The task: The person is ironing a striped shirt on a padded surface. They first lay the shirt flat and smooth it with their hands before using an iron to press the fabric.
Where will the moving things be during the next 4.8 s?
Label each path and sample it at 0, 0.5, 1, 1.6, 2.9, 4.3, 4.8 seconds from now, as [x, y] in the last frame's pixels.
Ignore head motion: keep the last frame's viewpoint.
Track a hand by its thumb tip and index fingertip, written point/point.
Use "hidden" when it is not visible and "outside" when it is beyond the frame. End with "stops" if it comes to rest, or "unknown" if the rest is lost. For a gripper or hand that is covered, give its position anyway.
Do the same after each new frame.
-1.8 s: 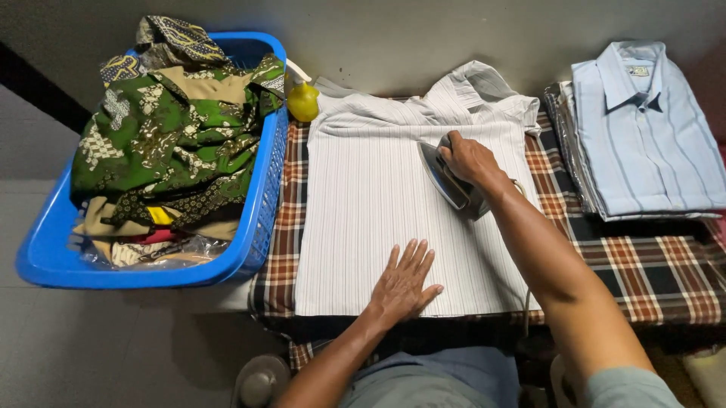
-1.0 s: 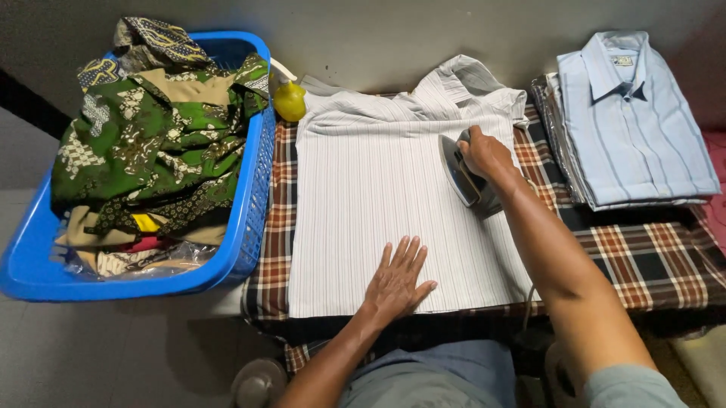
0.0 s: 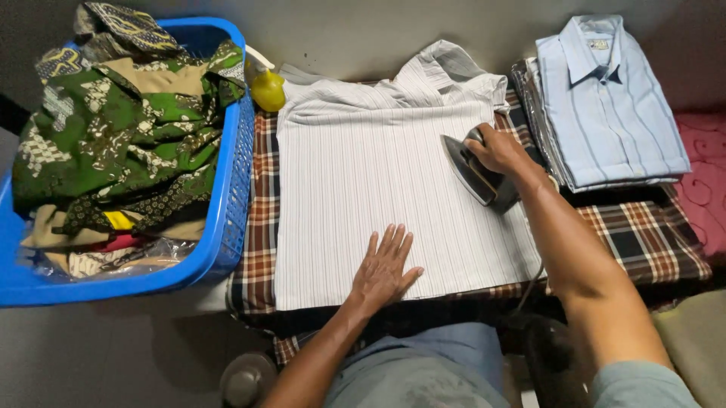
dark grey clothes iron: [482, 176] [468, 217] [470, 230] [467, 226] [453, 197] [388, 160] [362, 154]
left hand: [423, 269]/[410, 236] [341, 223]/[324, 203] [316, 222]/[297, 204] [315, 222]/[297, 204] stops
right hand: [469, 141]/[479, 133] [451, 199]/[450, 185] [455, 213]/[455, 197] [455, 216]/[457, 203] [439, 176]/[447, 169] [366, 130]/[374, 124] [337, 129]/[343, 122]

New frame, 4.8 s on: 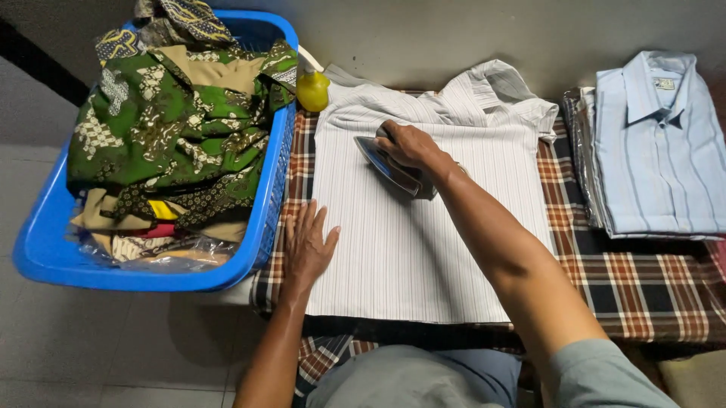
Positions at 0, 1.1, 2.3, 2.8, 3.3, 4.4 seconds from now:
dark grey clothes iron: [398, 168] [364, 203] [369, 271] [381, 294] [428, 321] [462, 213]
left hand: [340, 229]/[325, 209] [314, 242]/[310, 224] [308, 237]/[313, 223] [328, 243]/[320, 223] [333, 245]/[324, 227] [416, 278]/[401, 252]
right hand: [377, 141]/[384, 133] [343, 184]/[350, 177] [347, 267]/[358, 260] [362, 300]/[366, 288] [414, 326]/[413, 313] [455, 182]/[463, 172]

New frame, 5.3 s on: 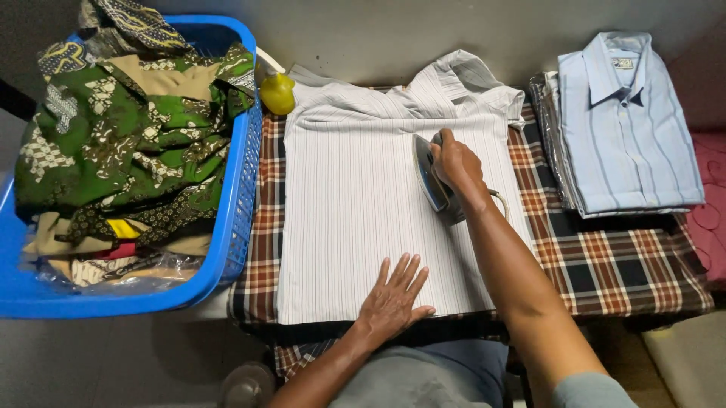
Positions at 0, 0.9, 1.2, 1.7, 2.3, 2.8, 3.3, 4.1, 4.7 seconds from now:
dark grey clothes iron: [440, 179] [467, 178] [475, 179] [487, 181] [498, 182] [508, 183] [509, 180] [494, 181] [448, 187]
right hand: [433, 145]/[440, 138] [468, 144]/[477, 139] [476, 146]/[489, 138] [493, 145]/[504, 140] [503, 148]/[517, 138] [516, 147]/[525, 142] [515, 142]/[526, 132] [490, 146]/[495, 132] [441, 162]/[434, 146]

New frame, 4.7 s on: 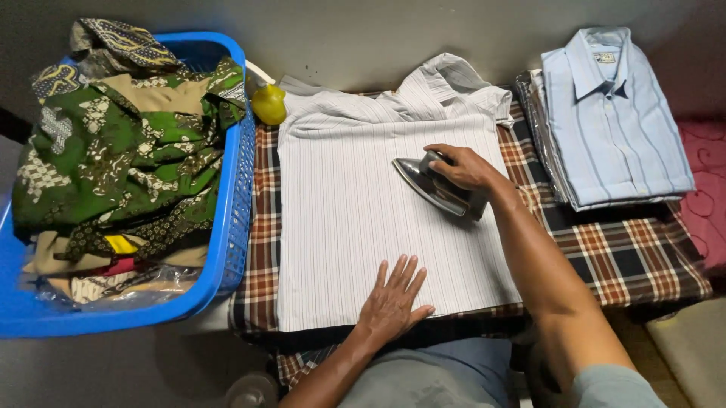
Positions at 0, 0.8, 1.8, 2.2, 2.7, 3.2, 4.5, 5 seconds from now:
dark grey clothes iron: [441, 187] [380, 174] [329, 174] [319, 179] [320, 181] [330, 183] [407, 183] [427, 185]
left hand: [432, 308]/[426, 268] [432, 308]/[423, 268] [432, 310]/[423, 270] [431, 310]/[421, 271] [430, 309]/[421, 268] [430, 310]/[421, 272] [430, 323]/[423, 286] [433, 313]/[425, 284]
right hand: [432, 162]/[425, 148] [362, 146]/[362, 132] [306, 146]/[306, 133] [294, 151]/[295, 135] [295, 153]/[298, 139] [308, 151]/[312, 142] [393, 147]/[400, 142] [417, 149]/[424, 136]

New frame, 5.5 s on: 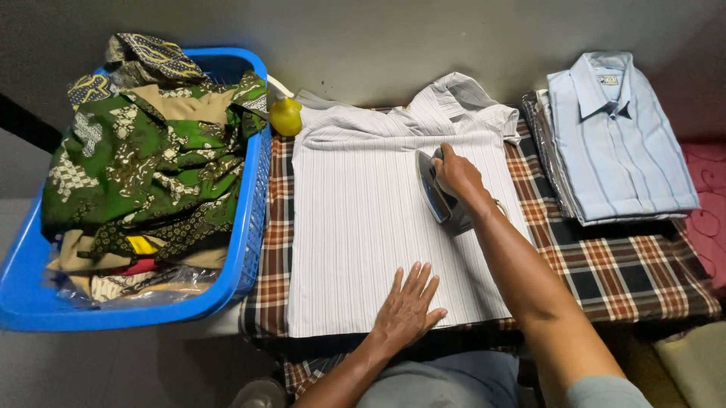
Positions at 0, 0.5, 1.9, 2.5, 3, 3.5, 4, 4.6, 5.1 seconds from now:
dark grey clothes iron: [445, 193] [448, 191] [494, 188] [503, 186] [507, 196] [493, 219] [458, 239] [393, 260] [372, 296]
left hand: [446, 311]/[438, 276] [445, 311]/[438, 276] [444, 311]/[438, 276] [444, 311]/[439, 276] [444, 311]/[439, 277] [434, 322]/[426, 290] [304, 289]/[291, 275] [297, 304]/[287, 300] [288, 289]/[287, 284]
right hand: [437, 158]/[443, 147] [444, 157]/[452, 145] [498, 153]/[508, 148] [508, 151]/[519, 149] [512, 162]/[520, 162] [483, 191]/[482, 182] [441, 224]/[436, 212] [371, 251]/[368, 241] [354, 296]/[344, 282]

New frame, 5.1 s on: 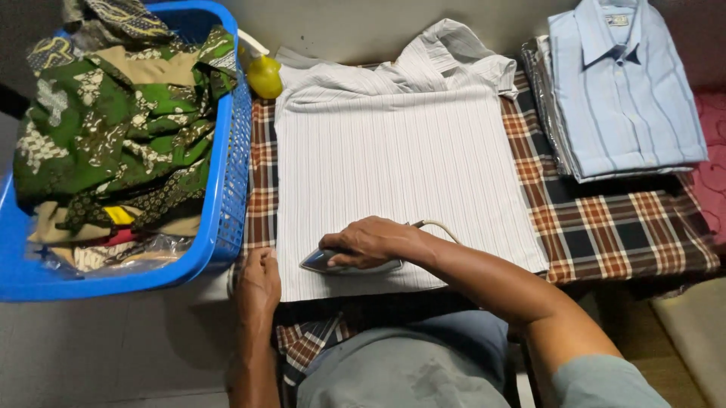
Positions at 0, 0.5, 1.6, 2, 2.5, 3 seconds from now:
dark grey clothes iron: [354, 260] [455, 226] [590, 214] stops
left hand: [272, 255]/[272, 251] [292, 229]/[283, 217] [287, 230]/[281, 232] [290, 235]/[283, 238] [287, 232]/[284, 235] [282, 253]/[279, 251]
right hand: [332, 260]/[324, 246] [436, 217]/[432, 208] [537, 212]/[547, 196] [517, 227]/[529, 234] [521, 231]/[515, 227] [539, 253]/[532, 243]

